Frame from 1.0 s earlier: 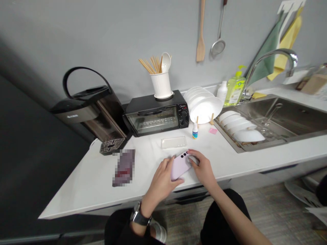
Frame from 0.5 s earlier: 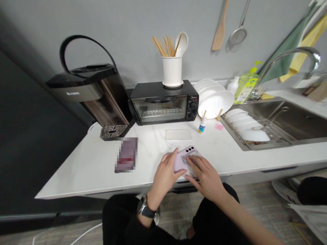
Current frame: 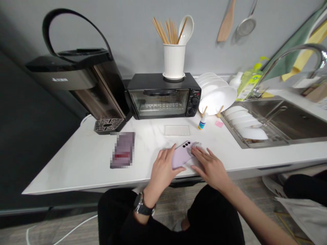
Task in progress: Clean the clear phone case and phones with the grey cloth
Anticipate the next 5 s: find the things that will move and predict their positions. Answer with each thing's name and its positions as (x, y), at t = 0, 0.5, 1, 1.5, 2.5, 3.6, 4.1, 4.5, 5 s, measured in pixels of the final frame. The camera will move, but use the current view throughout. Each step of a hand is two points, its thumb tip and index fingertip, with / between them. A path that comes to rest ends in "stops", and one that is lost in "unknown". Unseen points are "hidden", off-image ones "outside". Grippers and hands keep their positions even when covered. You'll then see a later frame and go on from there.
grey cleaning cloth: (195, 150) (194, 149) (196, 148) (192, 147) (174, 164) (179, 147) (189, 146) (175, 163) (183, 153)
left hand: (182, 168)/(176, 144) (177, 171)/(169, 143) (177, 170)/(172, 144) (177, 169)/(171, 144) (175, 168)/(172, 145) (177, 168)/(172, 144) stops
right hand: (190, 167)/(188, 151) (187, 165)/(187, 150) (189, 163)/(189, 146) (183, 168)/(184, 148) (170, 185)/(169, 160) (178, 166)/(181, 148) (185, 167)/(188, 148) (173, 186)/(176, 160) (184, 174)/(185, 150)

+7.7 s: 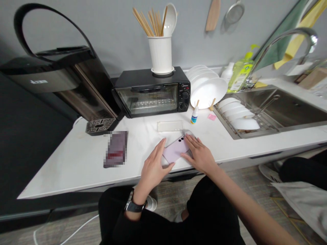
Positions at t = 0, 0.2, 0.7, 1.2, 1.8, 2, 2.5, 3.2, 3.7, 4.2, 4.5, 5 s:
grey cleaning cloth: (188, 136) (167, 157) (167, 158) (166, 154) (167, 155) (187, 149) (177, 149) (187, 150) (181, 154) (168, 155) (181, 151) (187, 146)
right hand: (181, 155)/(184, 139) (163, 185)/(164, 155) (161, 182)/(161, 156) (160, 172)/(162, 147) (159, 182)/(162, 150) (179, 169)/(180, 143) (170, 180)/(172, 150) (179, 172)/(181, 142) (176, 175)/(175, 151) (165, 172)/(166, 147) (177, 168)/(175, 146) (177, 163)/(177, 141)

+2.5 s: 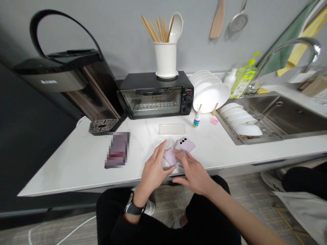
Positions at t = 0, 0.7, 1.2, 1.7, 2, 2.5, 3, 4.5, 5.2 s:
grey cleaning cloth: (178, 152) (188, 153) (182, 158) (169, 157) (182, 154) (188, 149) (189, 153) (188, 146) (169, 154)
right hand: (171, 184)/(173, 153) (179, 175)/(182, 145) (177, 178)/(176, 154) (165, 175)/(167, 150) (178, 172)/(176, 149) (178, 166)/(178, 144) (184, 170)/(183, 146) (176, 166)/(179, 143) (159, 183)/(163, 155)

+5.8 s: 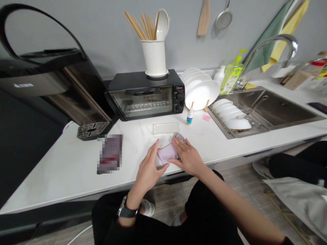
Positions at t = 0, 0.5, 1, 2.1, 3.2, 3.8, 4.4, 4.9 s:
grey cleaning cloth: (178, 142) (185, 138) (189, 142) (190, 145) (199, 138) (163, 155) hidden hidden
left hand: (167, 163)/(158, 140) (167, 163)/(159, 140) (166, 163)/(158, 140) (166, 156)/(162, 148) (165, 157)/(162, 152) (162, 159)/(164, 163) (165, 158)/(168, 153) (162, 158)/(166, 161)
right hand: (167, 163)/(170, 142) (172, 159)/(177, 139) (178, 161)/(182, 140) (184, 146)/(185, 148) (201, 137)/(199, 130) (170, 164)/(158, 154) (182, 151)/(173, 140) (171, 162)/(158, 151)

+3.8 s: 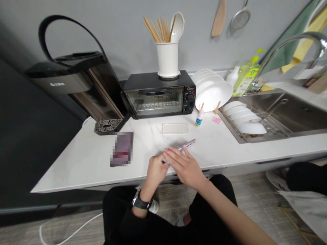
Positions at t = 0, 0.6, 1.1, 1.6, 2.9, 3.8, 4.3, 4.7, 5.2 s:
grey cleaning cloth: (172, 154) hidden hidden (189, 141) hidden (181, 147) (187, 142) (185, 147) (180, 152)
left hand: (171, 158)/(172, 162) (174, 157)/(177, 153) (171, 157)/(174, 160) (173, 156)/(175, 152) (170, 157)/(173, 158) (173, 156)/(174, 152) (174, 155)/(174, 149) stops
right hand: (179, 163)/(167, 153) (191, 151)/(182, 140) (180, 162)/(168, 149) (190, 151)/(180, 137) (176, 163)/(166, 148) (183, 153)/(176, 142) (189, 150)/(184, 133) (182, 151)/(182, 138) (175, 163)/(177, 140)

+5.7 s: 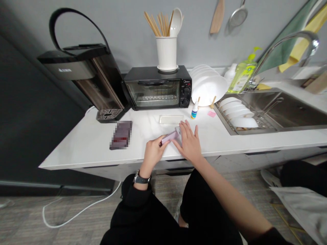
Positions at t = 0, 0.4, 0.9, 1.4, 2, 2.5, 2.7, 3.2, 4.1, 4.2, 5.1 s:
grey cleaning cloth: (179, 131) (181, 130) (178, 136) (178, 136) (163, 146) (169, 144) (174, 133) (163, 146) (171, 136) (179, 131) (160, 143)
left hand: (169, 141)/(169, 137) (169, 141)/(169, 136) (169, 141)/(170, 136) (168, 141)/(170, 137) (163, 145)/(165, 146) (165, 143)/(166, 143) (165, 142)/(167, 141) (167, 144)/(166, 146) (167, 143)/(168, 141) (167, 142)/(169, 137) (165, 145)/(167, 145)
right hand: (172, 140)/(178, 124) (174, 138)/(183, 121) (172, 142)/(177, 124) (172, 142)/(178, 124) (159, 160)/(160, 136) (164, 150)/(166, 130) (166, 146)/(171, 126) (160, 154)/(161, 134) (166, 144)/(169, 127) (169, 138)/(177, 120) (160, 149)/(164, 127)

